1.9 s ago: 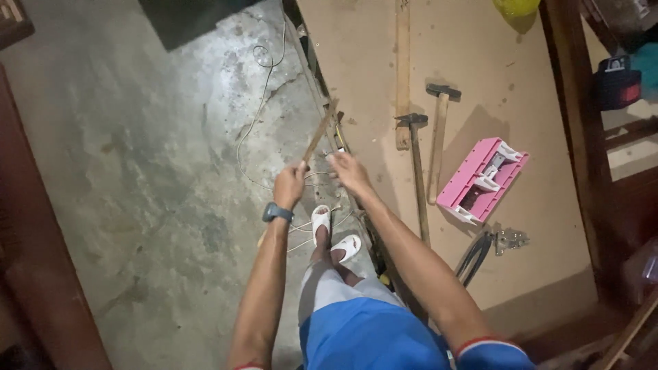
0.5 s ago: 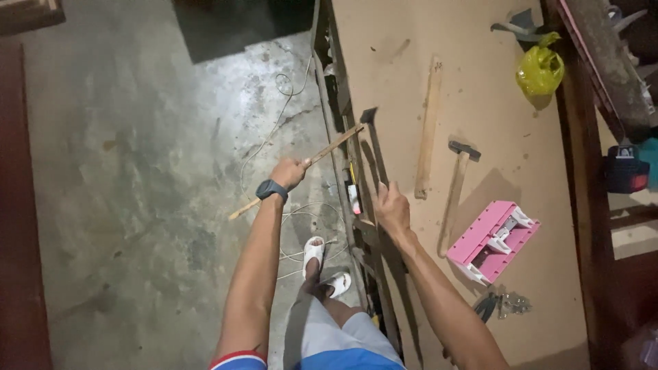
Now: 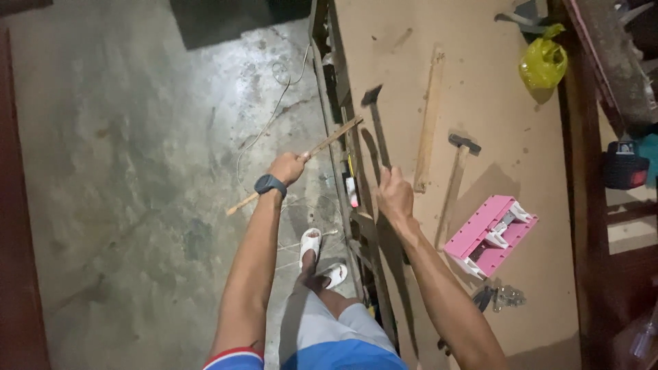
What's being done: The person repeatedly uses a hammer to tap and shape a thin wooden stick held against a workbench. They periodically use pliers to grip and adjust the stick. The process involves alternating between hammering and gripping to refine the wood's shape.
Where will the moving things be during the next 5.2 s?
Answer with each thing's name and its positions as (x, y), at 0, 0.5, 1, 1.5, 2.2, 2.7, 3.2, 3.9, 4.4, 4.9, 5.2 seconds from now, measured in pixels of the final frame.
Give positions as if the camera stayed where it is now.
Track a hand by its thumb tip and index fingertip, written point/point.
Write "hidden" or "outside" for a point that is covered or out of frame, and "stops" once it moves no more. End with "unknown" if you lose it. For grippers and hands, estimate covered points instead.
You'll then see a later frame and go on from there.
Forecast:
thin wooden stick: (295, 165) (295, 166) (295, 169) (295, 166) (295, 167) (296, 163) (296, 166) (295, 169) (299, 166) (338, 186) (373, 200)
hammer with long dark handle: (387, 169) (390, 169) (385, 169) (393, 169) (397, 165) (382, 170) (397, 162) (385, 174) (401, 184) (414, 233) (417, 244)
long black pincer pliers: (480, 301) (480, 301) (480, 301) (480, 301) (480, 301) (480, 301) (480, 301) (480, 301) (480, 301) (480, 301) (483, 322)
left hand: (309, 153)/(304, 166) (308, 155)/(303, 167) (308, 155)/(302, 169) (307, 155)/(302, 172) (307, 157)/(301, 170) (306, 157)/(301, 171) (306, 157)/(301, 173) (307, 156)/(301, 172) (309, 158)/(304, 175) (343, 182)/(346, 179) (391, 186)/(389, 182)
right hand: (386, 173)/(383, 183) (381, 177)/(380, 190) (384, 172)/(382, 186) (386, 177)/(383, 189) (389, 175)/(387, 190) (378, 177)/(380, 189) (392, 175)/(392, 181) (383, 174)/(391, 176) (397, 194)/(395, 204) (418, 256)/(426, 250) (456, 321)/(479, 324)

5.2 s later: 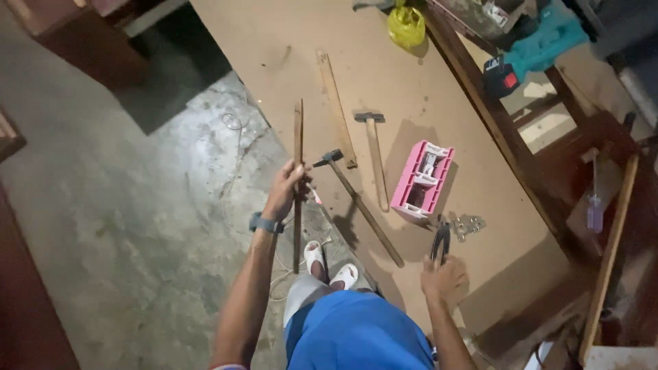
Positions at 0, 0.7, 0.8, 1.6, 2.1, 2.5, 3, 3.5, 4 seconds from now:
thin wooden stick: (298, 185) (301, 170) (301, 169) (320, 179) (354, 185) (354, 186) (346, 186) (349, 164) (346, 168)
long black pincer pliers: (440, 250) (430, 242) (441, 246) (449, 245) (469, 238) (448, 226) (420, 235) (409, 229) (414, 226)
left hand: (304, 168)/(307, 167) (339, 145)/(343, 118) (344, 153)/(352, 128) (360, 168)/(380, 154) (402, 171)/(414, 160) (403, 168)/(404, 161) (417, 188)/(405, 180) (393, 181)/(388, 185) (393, 185)/(386, 188)
right hand: (427, 260)/(448, 256) (414, 260)/(417, 231) (431, 268)/(407, 221) (461, 274)/(408, 208) (473, 275)/(434, 210) (435, 242)/(427, 221) (413, 231)/(402, 228) (407, 225)/(396, 223) (410, 220)/(401, 222)

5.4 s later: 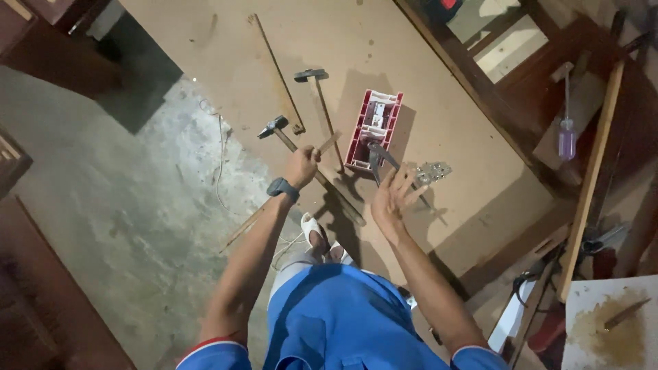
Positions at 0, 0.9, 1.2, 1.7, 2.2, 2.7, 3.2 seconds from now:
thin wooden stick: (283, 191) (237, 190) (222, 190) (201, 175) (201, 176) (199, 176) (203, 180)
hammer with long dark handle: (320, 176) (320, 176) (312, 171) (277, 158) (253, 155) (266, 156) (255, 146)
long black pincer pliers: (393, 177) (417, 206) stops
left hand: (315, 148)/(319, 158) (240, 152)/(248, 162) (229, 142)/(239, 152) (223, 130)/(230, 134) stops
right hand: (376, 192)/(395, 167) (384, 207)/(394, 200) (329, 194)/(344, 181) (293, 168)/(290, 170) (270, 162)/(276, 167) (279, 159)/(287, 165) (269, 149)/(279, 156)

